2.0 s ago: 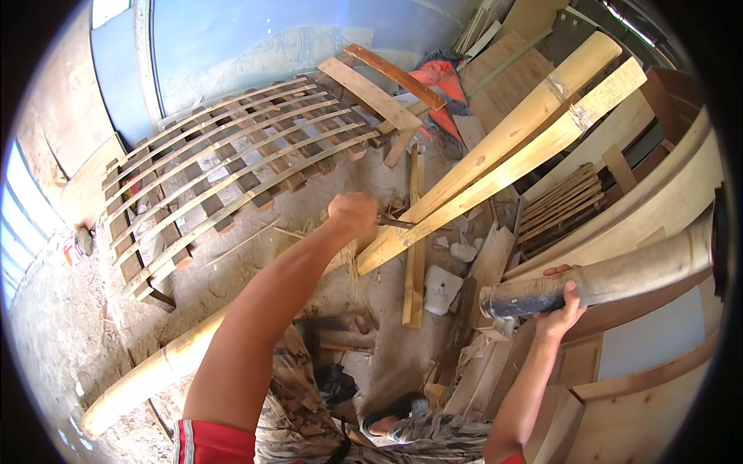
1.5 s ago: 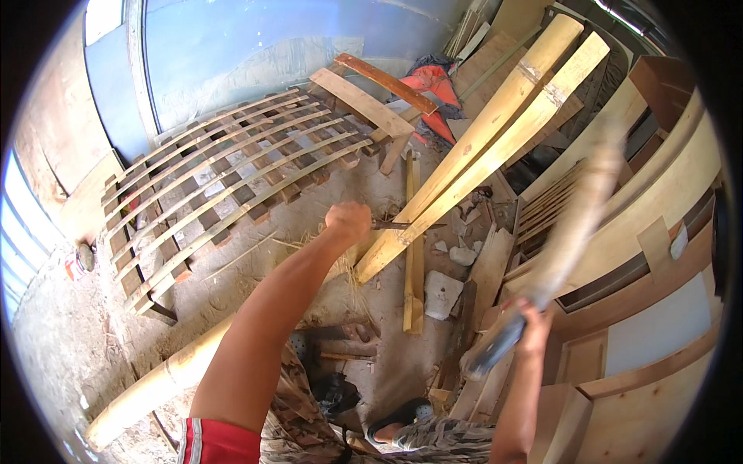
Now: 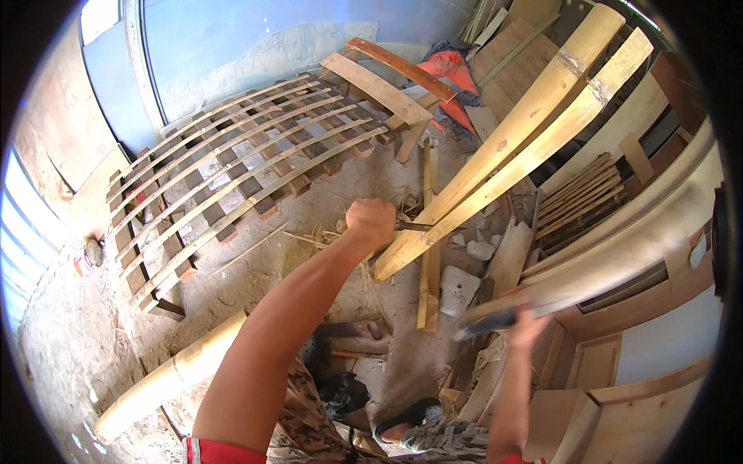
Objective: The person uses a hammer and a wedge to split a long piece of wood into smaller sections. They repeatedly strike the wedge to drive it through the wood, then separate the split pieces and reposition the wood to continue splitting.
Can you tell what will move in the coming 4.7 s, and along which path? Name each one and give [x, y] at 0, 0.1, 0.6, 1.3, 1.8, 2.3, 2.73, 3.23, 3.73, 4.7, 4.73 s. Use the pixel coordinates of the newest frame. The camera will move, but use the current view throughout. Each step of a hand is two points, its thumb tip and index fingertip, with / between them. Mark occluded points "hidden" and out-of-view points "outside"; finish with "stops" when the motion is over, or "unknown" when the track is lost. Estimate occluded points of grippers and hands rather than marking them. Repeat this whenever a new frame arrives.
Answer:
long split bamboo piece: [511, 148] [518, 155] [520, 157] [533, 168] [520, 158] [534, 173] [535, 173] [524, 167] [537, 191] [518, 167] [519, 170]
machete with wooden handle: [410, 226] [416, 227] [418, 230] [424, 235] [414, 234] [423, 241] [420, 242] [420, 237] [419, 250] [411, 252] [412, 252]
bamboo club with dark grip: [592, 276] [461, 308] [599, 277] [474, 313] [607, 289] [567, 278] [466, 320] [557, 288] [605, 285] [457, 322] [459, 324]
left hand: [382, 228]/[380, 223] [389, 229]/[386, 224] [392, 233]/[387, 227] [396, 252]/[392, 246] [386, 242]/[380, 239] [395, 246]/[391, 239] [397, 241]/[394, 233] [395, 242]/[390, 236] [393, 257]/[391, 254] [383, 257]/[380, 251] [385, 259]/[382, 253]
right hand: [521, 298]/[525, 288] [451, 343]/[465, 328] [537, 297]/[540, 285] [457, 344]/[462, 336] [550, 298]/[551, 290] [529, 313]/[529, 305] [450, 352]/[457, 347] [492, 322]/[498, 313] [549, 304]/[551, 295] [440, 350]/[444, 350] [441, 351]/[445, 351]

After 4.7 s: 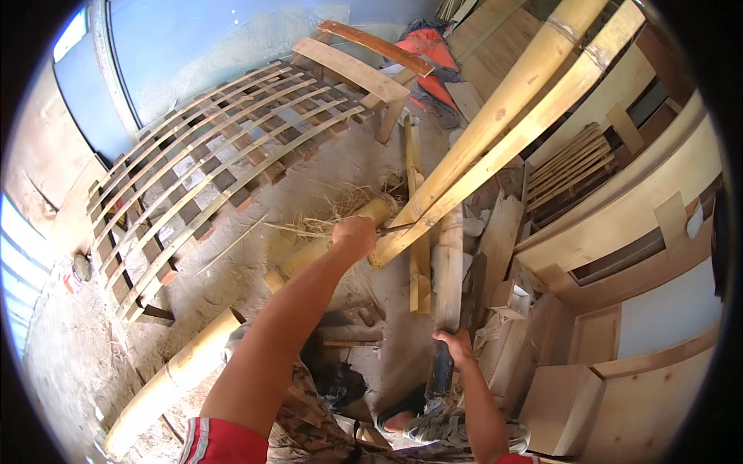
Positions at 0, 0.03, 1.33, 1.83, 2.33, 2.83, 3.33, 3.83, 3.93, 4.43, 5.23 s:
long split bamboo piece: [502, 133] [503, 136] [446, 117] [444, 105] [462, 126] [471, 135] [459, 137] [454, 134] [455, 133] [466, 133] [497, 125]
machete with wooden handle: [394, 229] [396, 229] [428, 247] [437, 253] [439, 270] [424, 270] [427, 264] [432, 263] [429, 267] [422, 274] [463, 283]
bamboo club with dark grip: [448, 299] [451, 301] [441, 317] stops
left hand: [364, 237]/[361, 231] [367, 238]/[363, 232] [420, 247]/[412, 271] [417, 238]/[416, 252] [428, 79]/[454, 90] [456, 74]/[479, 88] [445, 63]/[467, 79] [431, 75]/[450, 92] [430, 75]/[454, 88] [450, 71]/[474, 82] [452, 97]/[463, 116]
right hand: [433, 330]/[437, 329] [434, 331]/[438, 331] [439, 268]/[434, 276] [424, 274]/[426, 278] [407, 285]/[420, 304] [398, 296]/[405, 300] [407, 290]/[413, 292] [413, 284]/[427, 298] [409, 288]/[418, 301] [395, 293]/[402, 298] [606, 142]/[549, 128]

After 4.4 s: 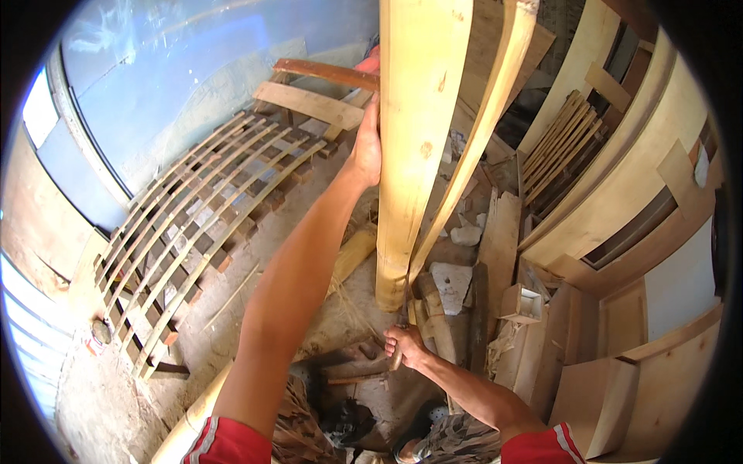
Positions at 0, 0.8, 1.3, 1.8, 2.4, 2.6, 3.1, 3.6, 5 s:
long split bamboo piece: [412, 151] [431, 136] [436, 145] [438, 157] [368, 153] [348, 142] [338, 144] [344, 148] [367, 150]
machete with wooden handle: [405, 307] [433, 319] [433, 319] [433, 319] [421, 293] [403, 298] [390, 278] [383, 263] [367, 256]
dark weathered plank: [478, 319] [478, 319] [478, 319] [478, 319] [478, 319] [478, 319] [478, 319] [478, 319] [509, 324]
left hand: [368, 92]/[404, 93] [374, 120]/[402, 135] [372, 120]/[403, 147] [380, 109]/[410, 134] [316, 102]/[340, 96] [307, 111]/[324, 111] [387, 312]/[373, 315] [370, 300]/[367, 306] [348, 292]/[336, 295]
right hand: [384, 330]/[391, 333] [566, 114]/[496, 120] [567, 104]/[526, 142] [537, 101]/[497, 124] [398, 321]/[402, 335] [381, 321]/[388, 340] [368, 323]/[364, 324] [444, 351]/[451, 348] [499, 344]/[499, 330]

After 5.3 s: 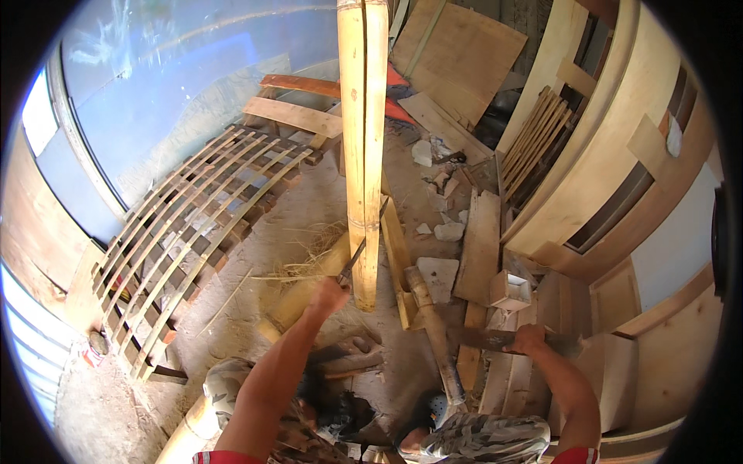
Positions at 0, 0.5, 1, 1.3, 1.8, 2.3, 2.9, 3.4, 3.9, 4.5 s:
long split bamboo piece: [363, 145] [360, 151] [364, 158] [360, 158] [383, 158] [424, 140] [414, 144] [391, 148] [403, 148] [400, 155]
machete with wooden handle: [359, 249] [355, 258] [361, 255] [353, 254] [354, 263] [350, 281] stops
dark weathered plank: [511, 341] [439, 336] [418, 354] [424, 339] [531, 175] [445, 290] [426, 319] [495, 217] [464, 250] [447, 275]
left hand: [349, 286]/[339, 288] [342, 294]/[332, 295] [347, 291]/[336, 294] [340, 290]/[327, 294] [342, 292]/[333, 293] [333, 309]/[331, 306] [325, 306]/[322, 300] stops
right hand: [504, 353]/[522, 339] [428, 357]/[445, 359] [395, 381]/[412, 369] [405, 378]/[416, 372] [469, 261]/[476, 252] [446, 341]/[460, 328] [433, 363]/[445, 355] [463, 303]/[472, 289] [456, 312]/[464, 303] [448, 324]/[460, 314]

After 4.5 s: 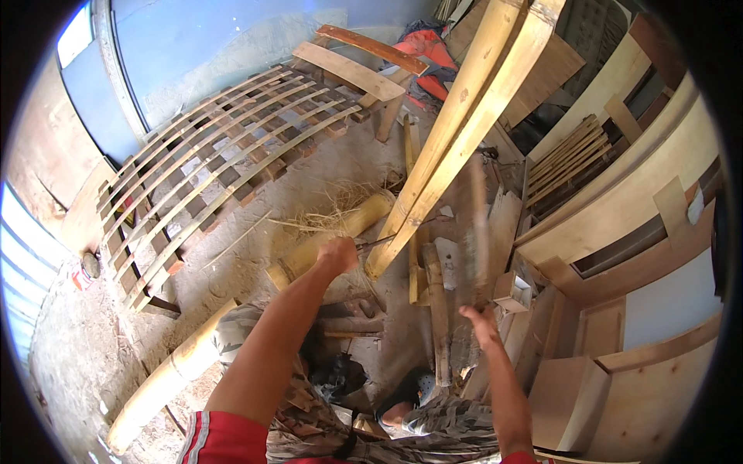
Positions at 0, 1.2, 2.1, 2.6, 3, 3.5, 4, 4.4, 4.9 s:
long split bamboo piece: [455, 137] [297, 134] [434, 134] [501, 150] [500, 141] [463, 137] [497, 135] [482, 125] [463, 124]
machete with wooden handle: [376, 242] [358, 237] [381, 235] [394, 241] [390, 241] [376, 238] [382, 248] [370, 245] [375, 247]
dark weathered plank: [474, 261] [462, 318] [444, 283] [461, 295] [487, 281] [440, 292] [508, 262] [496, 253] [446, 288]
left hand: [349, 261]/[347, 256] [305, 259]/[294, 257] [352, 255]/[347, 253] [369, 262]/[367, 257] [364, 258]/[362, 256] [352, 255]/[348, 252] [351, 266]/[350, 262] stops
right hand: [464, 308]/[473, 301] [460, 349]/[460, 358] [443, 323]/[453, 329] [451, 333]/[459, 328] [467, 334]/[473, 339] [443, 334]/[453, 324] [463, 320]/[474, 313] [468, 309]/[474, 306] [437, 323]/[443, 325]

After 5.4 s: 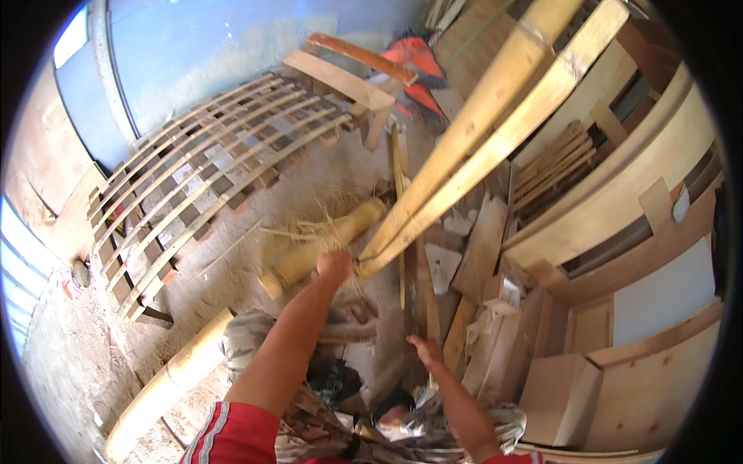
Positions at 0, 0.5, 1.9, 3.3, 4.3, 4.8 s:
long split bamboo piece: [478, 139] [466, 140] [445, 129] [380, 103] [391, 83] [444, 72]
machete with wooden handle: [367, 259] [370, 261] [430, 342] stops
dark weathered plank: [418, 302] [455, 326] hidden hidden hidden hidden
left hand: [345, 269]/[343, 267] [352, 278]/[349, 275] [419, 67]/[433, 85] [334, 58]/[355, 69] outside outside
right hand: [409, 339]/[416, 344] [443, 357]/[458, 363] [490, 143]/[458, 167] [464, 106]/[429, 129] [384, 131]/[381, 141] outside

